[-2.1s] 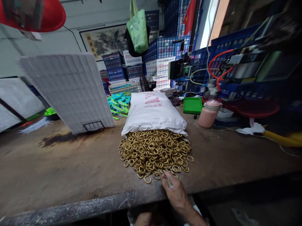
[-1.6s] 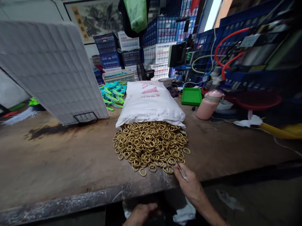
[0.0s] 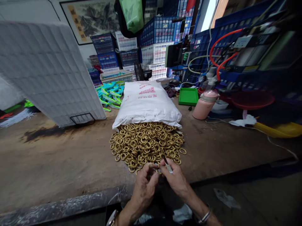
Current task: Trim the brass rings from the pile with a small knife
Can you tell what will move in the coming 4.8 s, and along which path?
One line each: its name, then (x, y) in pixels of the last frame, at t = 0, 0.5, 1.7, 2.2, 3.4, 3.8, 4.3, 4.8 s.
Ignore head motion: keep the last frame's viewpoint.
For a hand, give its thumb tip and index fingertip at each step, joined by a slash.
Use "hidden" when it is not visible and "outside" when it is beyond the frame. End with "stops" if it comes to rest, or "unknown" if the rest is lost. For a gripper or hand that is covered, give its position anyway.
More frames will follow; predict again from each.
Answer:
small knife with white-wrapped handle: (168, 166) (167, 165) (157, 176) (158, 173) (164, 170) (159, 174) (160, 170) (154, 180)
brass ring: (157, 169) (156, 173) (148, 172) (149, 174) hidden hidden hidden hidden
brass ring: hidden hidden hidden hidden (154, 173) (150, 175) (151, 176) (146, 178)
left hand: (159, 172)/(159, 168) (157, 178)/(161, 177) (150, 173)/(151, 178) (153, 179)/(154, 188) (151, 174)/(152, 175) (152, 177)/(152, 183) (148, 176)/(151, 187) (149, 176)/(147, 183)
right hand: (160, 164)/(161, 168) (157, 168)/(156, 170) (163, 180)/(156, 177) (165, 178)/(159, 173) (156, 169)/(157, 173) (152, 172)/(153, 177) (154, 169)/(154, 177) (160, 185)/(153, 180)

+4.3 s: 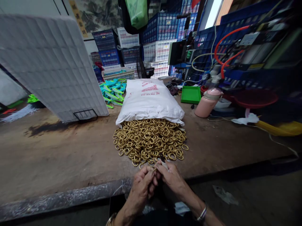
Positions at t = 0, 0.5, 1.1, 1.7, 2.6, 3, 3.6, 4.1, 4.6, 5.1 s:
small knife with white-wrapped handle: (164, 164) (157, 174) (164, 162) (163, 160) (158, 167) (166, 161) (163, 160) (160, 164) (160, 167) (154, 170)
brass ring: (155, 169) (150, 171) (151, 179) hidden hidden hidden hidden hidden hidden hidden
brass ring: hidden hidden hidden hidden hidden (153, 164) (153, 168) (152, 168) (152, 168) (147, 168)
handful of brass rings: hidden hidden (146, 193) (145, 185) (145, 185) hidden hidden hidden hidden hidden
left hand: (152, 169)/(155, 180) (153, 169)/(152, 176) (151, 173)/(154, 180) (149, 169)/(148, 174) (150, 169)/(148, 174) (150, 164)/(150, 161) (150, 165)/(150, 172) (151, 167)/(154, 180) (149, 167)/(152, 173) (151, 167)/(150, 172)
right hand: (158, 163)/(158, 171) (163, 178)/(156, 174) (166, 164)/(166, 161) (166, 161)/(163, 160) (167, 170)/(160, 163) (158, 163)/(160, 168) (155, 163)/(157, 168) (152, 164)/(155, 169) (156, 166)/(157, 171) (161, 174)/(154, 171)

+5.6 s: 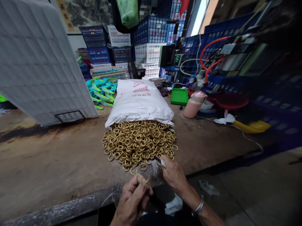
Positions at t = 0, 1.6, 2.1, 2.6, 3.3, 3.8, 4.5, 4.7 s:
small knife with white-wrapped handle: (161, 163) (174, 148) (175, 148) (179, 147) (154, 173) (151, 169) (147, 178) (146, 178)
brass ring: hidden hidden hidden hidden (144, 173) (143, 173) (134, 174) (134, 174)
right hand: (165, 164)/(161, 164) (176, 151)/(176, 151) (176, 151)/(177, 150) (179, 150)/(179, 148) (148, 171)/(147, 173) (143, 169)/(145, 176) (153, 182)/(144, 178) (154, 183)/(145, 178)

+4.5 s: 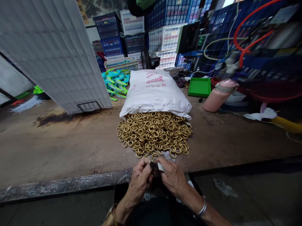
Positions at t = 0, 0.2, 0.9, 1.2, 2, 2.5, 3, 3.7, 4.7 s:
small knife with white-wrapped handle: (159, 166) (158, 167) (152, 166) (146, 163) (158, 158) (157, 161) (157, 165) (154, 166) (158, 161)
brass ring: (147, 161) (147, 161) (133, 166) hidden hidden hidden hidden hidden hidden
handful of brass rings: hidden hidden (130, 176) (122, 173) hidden hidden hidden (138, 178) hidden
left hand: (152, 163)/(150, 167) (154, 164)/(151, 168) (131, 160)/(135, 165) (122, 160)/(125, 160) (144, 167)/(145, 161) (148, 166)/(148, 172) (144, 164)/(145, 171) (146, 170)/(147, 180) (144, 159)/(146, 162)
right hand: (165, 171)/(156, 166) (166, 172)/(157, 166) (157, 169)/(152, 163) (152, 166)/(148, 155) (151, 163)/(152, 163) (148, 162)/(150, 166) (155, 165)/(153, 168) (163, 171)/(155, 166) (161, 162)/(156, 159)

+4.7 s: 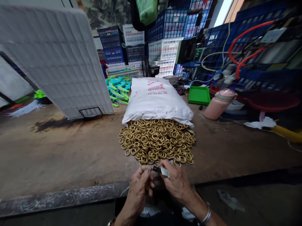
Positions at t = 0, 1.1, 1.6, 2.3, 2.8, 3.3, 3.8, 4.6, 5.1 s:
small knife with white-wrapped handle: (163, 171) (165, 166) (157, 174) (156, 165) (158, 161) (166, 159) (163, 162) (160, 170) (156, 175)
brass ring: (152, 169) (154, 170) (148, 170) (147, 178) hidden hidden hidden hidden hidden
brass ring: hidden hidden hidden hidden hidden (155, 165) (153, 170) (153, 168) (145, 172)
handful of brass rings: hidden hidden hidden (145, 193) (141, 188) hidden hidden hidden hidden
left hand: (149, 169)/(151, 172) (151, 169)/(153, 176) (152, 169)/(152, 174) (147, 175)/(153, 185) (141, 171)/(144, 176) (149, 167)/(150, 164) (152, 172)/(156, 173) (152, 170)/(152, 176) (152, 174)/(151, 182)
right hand: (166, 172)/(160, 169) (157, 165)/(157, 172) (163, 177)/(157, 175) (162, 169)/(156, 163) (161, 164)/(156, 161) (157, 160)/(158, 165) (156, 164)/(157, 171) (159, 170)/(156, 174) (164, 181)/(156, 174)

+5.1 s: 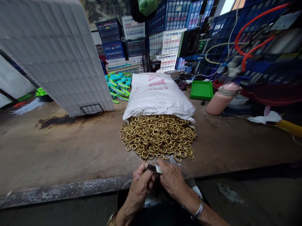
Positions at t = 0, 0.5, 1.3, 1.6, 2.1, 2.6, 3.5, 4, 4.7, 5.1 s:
small knife with white-wrapped handle: (156, 169) (154, 159) (164, 154) (164, 160) (163, 156) (164, 162) (163, 152) (166, 153) (163, 158) (166, 158)
brass ring: (146, 166) (147, 173) hidden hidden hidden hidden hidden hidden hidden hidden
brass ring: hidden hidden (157, 154) (155, 159) (155, 160) (156, 162) (152, 173) hidden hidden hidden
brass ring: hidden hidden hidden hidden hidden hidden hidden (161, 151) (154, 161) (156, 162)
handful of brass rings: hidden (143, 184) hidden hidden hidden (151, 178) (148, 183) (149, 178) (150, 178) (151, 177)
left hand: (153, 168)/(152, 175) (147, 169)/(149, 175) (148, 156)/(147, 155) (153, 158)/(154, 160) (154, 160)/(155, 166) (153, 160)/(154, 167) (152, 168)/(155, 173) (152, 163)/(152, 168) (155, 161)/(157, 165) (152, 159)/(155, 167)
right hand: (165, 175)/(157, 168) (162, 164)/(154, 151) (160, 154)/(157, 156) (157, 157)/(157, 163) (156, 157)/(158, 163) (161, 162)/(159, 165) (165, 154)/(161, 147) (165, 155)/(160, 151) (156, 156)/(160, 166) (158, 156)/(159, 164)

